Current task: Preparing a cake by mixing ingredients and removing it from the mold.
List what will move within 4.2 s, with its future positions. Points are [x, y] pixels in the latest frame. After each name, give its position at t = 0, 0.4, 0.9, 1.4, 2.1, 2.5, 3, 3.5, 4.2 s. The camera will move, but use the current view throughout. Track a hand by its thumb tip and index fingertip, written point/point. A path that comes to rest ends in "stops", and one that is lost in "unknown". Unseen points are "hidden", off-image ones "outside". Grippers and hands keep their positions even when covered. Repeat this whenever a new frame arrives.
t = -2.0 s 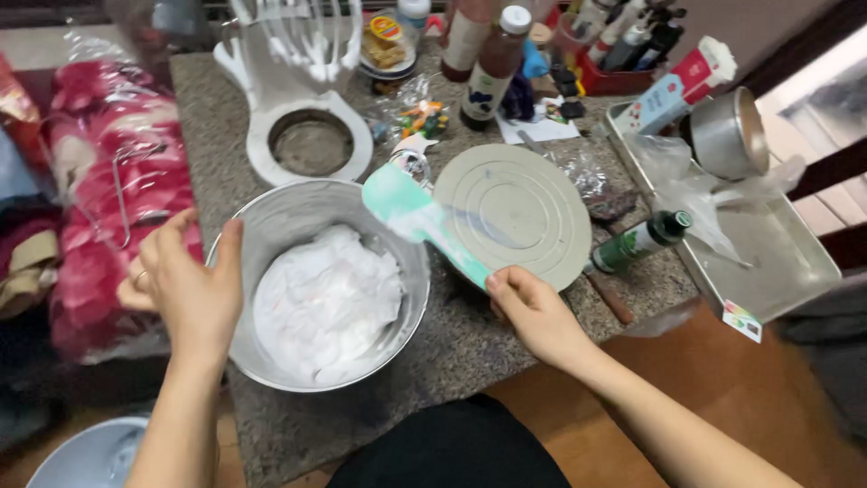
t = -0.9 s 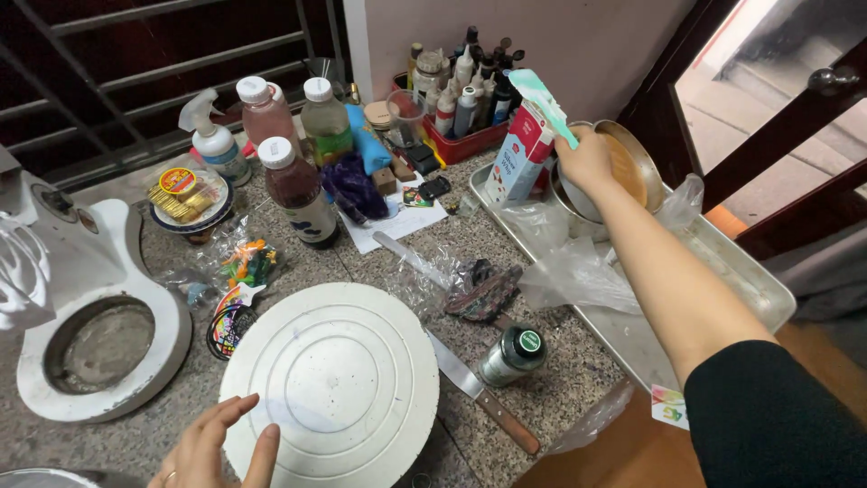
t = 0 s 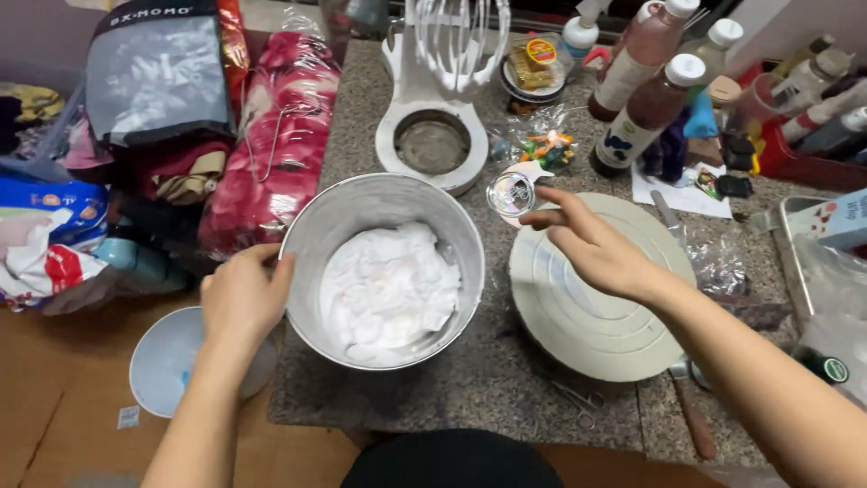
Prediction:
steel mixing bowl of whipped cream: [383, 271] [351, 292] [331, 287] [329, 306] [357, 310] [375, 299] [392, 278] [405, 273] [398, 269]
left hand: [286, 256]/[269, 246] [252, 230]/[257, 218] [336, 192]/[351, 190] [314, 207]/[327, 205] [323, 222]/[343, 181] [310, 230]/[302, 183] [318, 233]/[303, 197] [319, 234]/[304, 208] [315, 231]/[296, 207]
right hand: [558, 232]/[538, 187] [482, 261]/[463, 257] [411, 230]/[353, 212] [424, 298]/[409, 289] [443, 258]/[434, 251] [465, 283]/[461, 276] [438, 370]/[440, 333] [361, 406]/[373, 349] [498, 343]/[448, 292]

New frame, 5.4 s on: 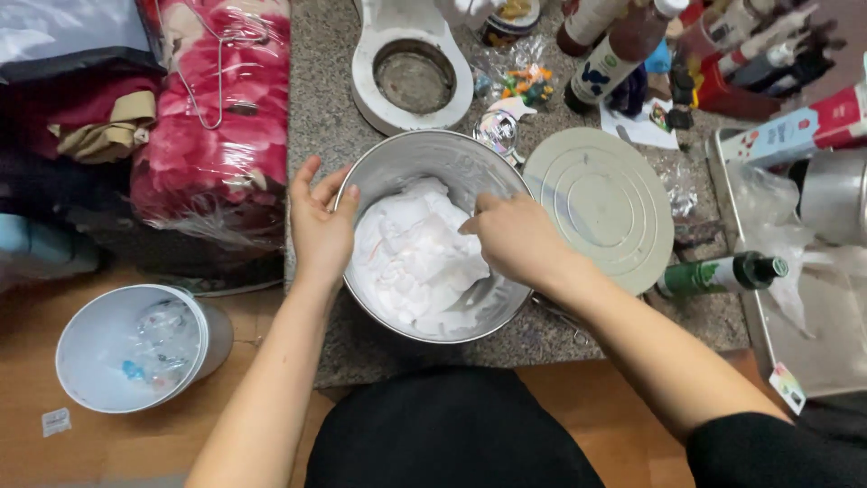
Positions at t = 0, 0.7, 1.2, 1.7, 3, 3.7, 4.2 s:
steel mixing bowl of whipped cream: [433, 237] [430, 194] [435, 195] stops
dark patterned cleaning cloth: [695, 236] [718, 213] [728, 204] [706, 201] [645, 290] [603, 305] [615, 263]
right hand: [503, 232]/[470, 226] [757, 207]/[767, 168] [764, 210]/[760, 202] [710, 208]/[730, 177] [672, 305]/[670, 287] [646, 304]/[640, 265] [678, 252]/[652, 247]

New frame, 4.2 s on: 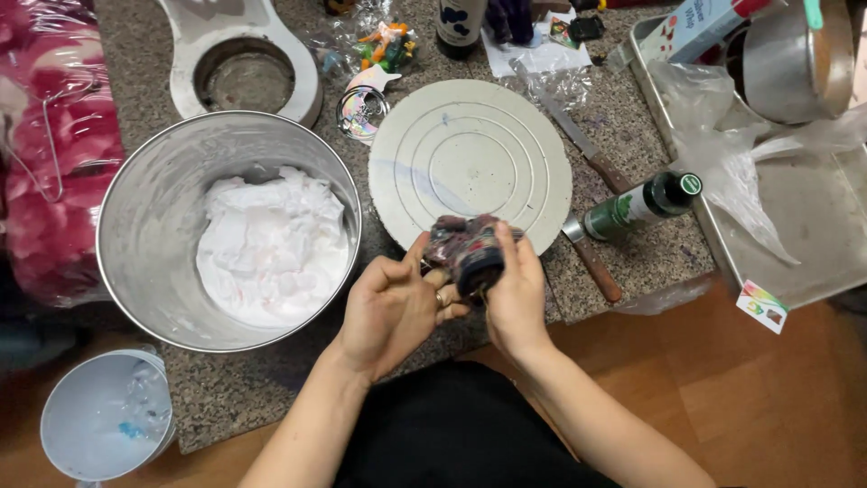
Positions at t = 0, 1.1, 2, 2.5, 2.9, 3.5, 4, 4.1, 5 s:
steel mixing bowl of whipped cream: [229, 230] [229, 230] [230, 230] [230, 135] [249, 42] outside outside stops
dark patterned cleaning cloth: [469, 252] [466, 246] [363, 261] stops
left hand: [406, 262]/[448, 234] [389, 356]/[390, 300] [109, 260]/[104, 230] [95, 60]/[97, 85] outside outside outside outside outside
right hand: [505, 230]/[484, 230] [470, 224]/[449, 223] [339, 158]/[335, 156] [319, 37]/[314, 47] outside outside [201, 41]/[191, 57] [251, 67]/[251, 76] outside

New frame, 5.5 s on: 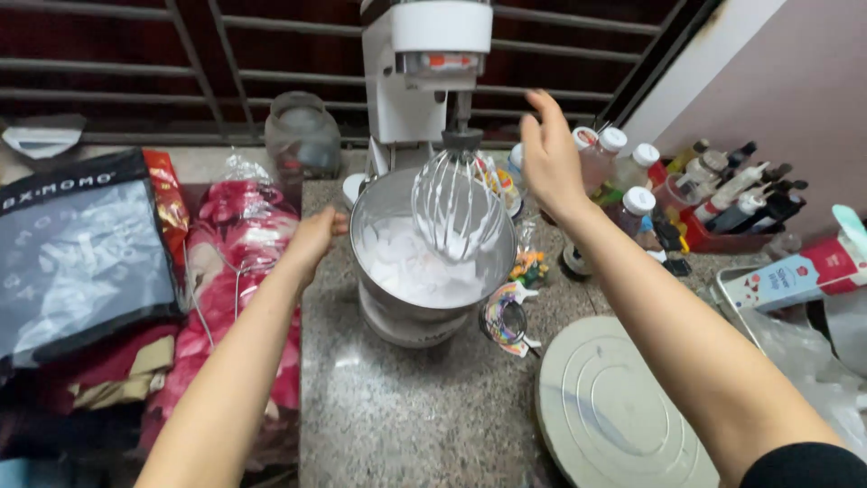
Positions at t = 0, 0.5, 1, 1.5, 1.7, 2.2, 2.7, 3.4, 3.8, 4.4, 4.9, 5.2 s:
dark patterned cleaning cloth: hidden hidden hidden hidden hidden hidden hidden hidden outside [510, 459] [401, 397] [395, 468]
white tilt-head stand mixer with whisk: [424, 92] [396, 65] [427, 82] [454, 126] [454, 128] [403, 297] stops
left hand: [333, 208]/[345, 221] [345, 183]/[368, 204] [358, 166]/[352, 169] [354, 182]/[341, 197] [343, 137]/[344, 127] [518, 86]/[517, 74] [506, 111]/[502, 101] [481, 96]/[476, 87] unknown
right hand: [523, 120]/[525, 100] outside [467, 30]/[480, 4] [492, 209]/[497, 154] [496, 212]/[499, 154] [537, 160]/[515, 159] [443, 169]/[422, 188] [515, 194]/[499, 205] [594, 459]/[581, 445] outside/[511, 458] [390, 431]/[383, 394] outside/[389, 465]

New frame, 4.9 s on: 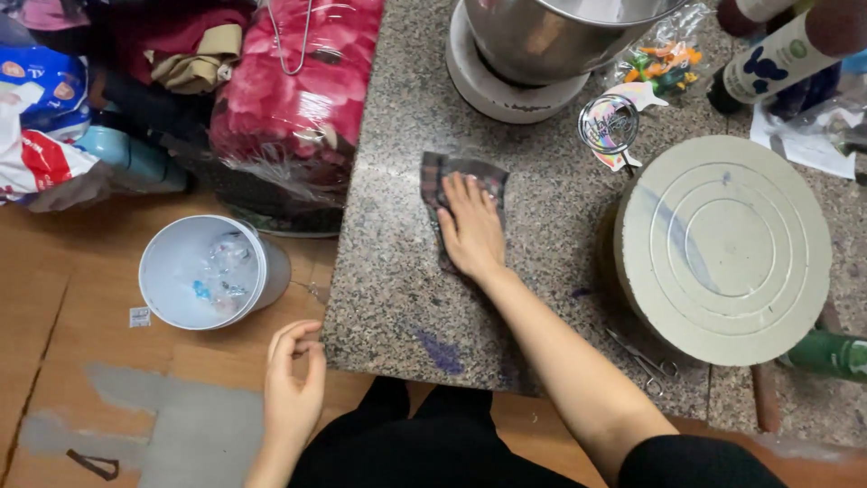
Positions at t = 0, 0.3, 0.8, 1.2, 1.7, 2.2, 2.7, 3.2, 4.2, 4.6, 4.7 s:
dark patterned cleaning cloth: [462, 203] [428, 258] [369, 217] [234, 342] [448, 270] [489, 253] [445, 187] [458, 250] [467, 187] [455, 303] [461, 301]
left hand: [318, 346]/[316, 325] [292, 367]/[290, 345] [283, 383]/[278, 361] [248, 378]/[246, 364] [403, 297]/[402, 258] [479, 202]/[471, 195] [429, 138]/[408, 116] [381, 197]/[390, 221] [412, 240]/[433, 225] [414, 298]/[413, 279] [427, 275]/[422, 245]
right hand: [444, 215]/[450, 182] [441, 268]/[432, 242] [360, 233]/[353, 218] [251, 314]/[243, 303] [464, 275]/[450, 260] [550, 224]/[528, 204] [542, 219]/[541, 202] [514, 209]/[508, 204] [527, 252]/[516, 231] [502, 321]/[500, 288] [505, 298]/[514, 253]

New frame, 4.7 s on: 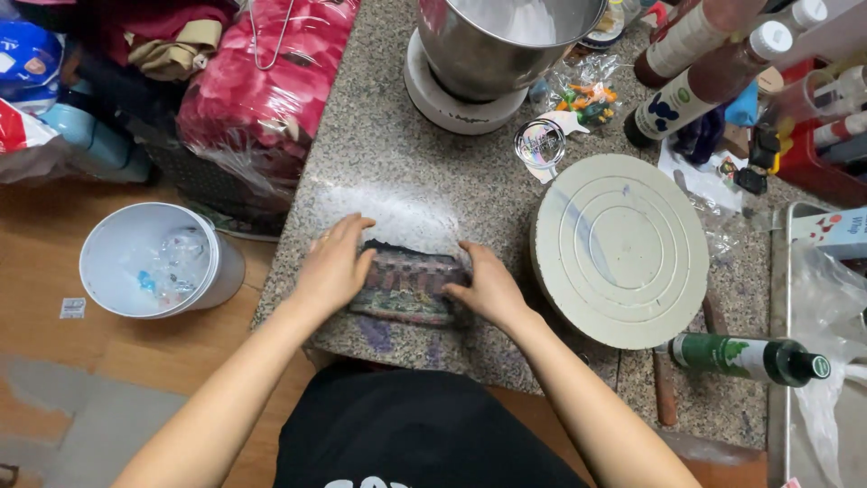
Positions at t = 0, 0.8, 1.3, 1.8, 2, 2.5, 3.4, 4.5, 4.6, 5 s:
dark patterned cleaning cloth: [406, 285] [412, 230] [330, 210] [438, 283] [444, 221] [320, 229] [439, 255] [466, 331] [467, 302] [286, 248]
left hand: [376, 258]/[374, 229] [441, 256]/[455, 229] [367, 223]/[366, 191] [457, 317]/[477, 297] [470, 246]/[484, 226] [355, 236]/[350, 204] [459, 261]/[464, 227] [476, 346]/[500, 325] [482, 301]/[499, 279] [291, 219]/[272, 197]
right hand: [448, 286]/[460, 246] [584, 221]/[601, 205] [587, 221]/[604, 206] [583, 223]/[601, 207] stops

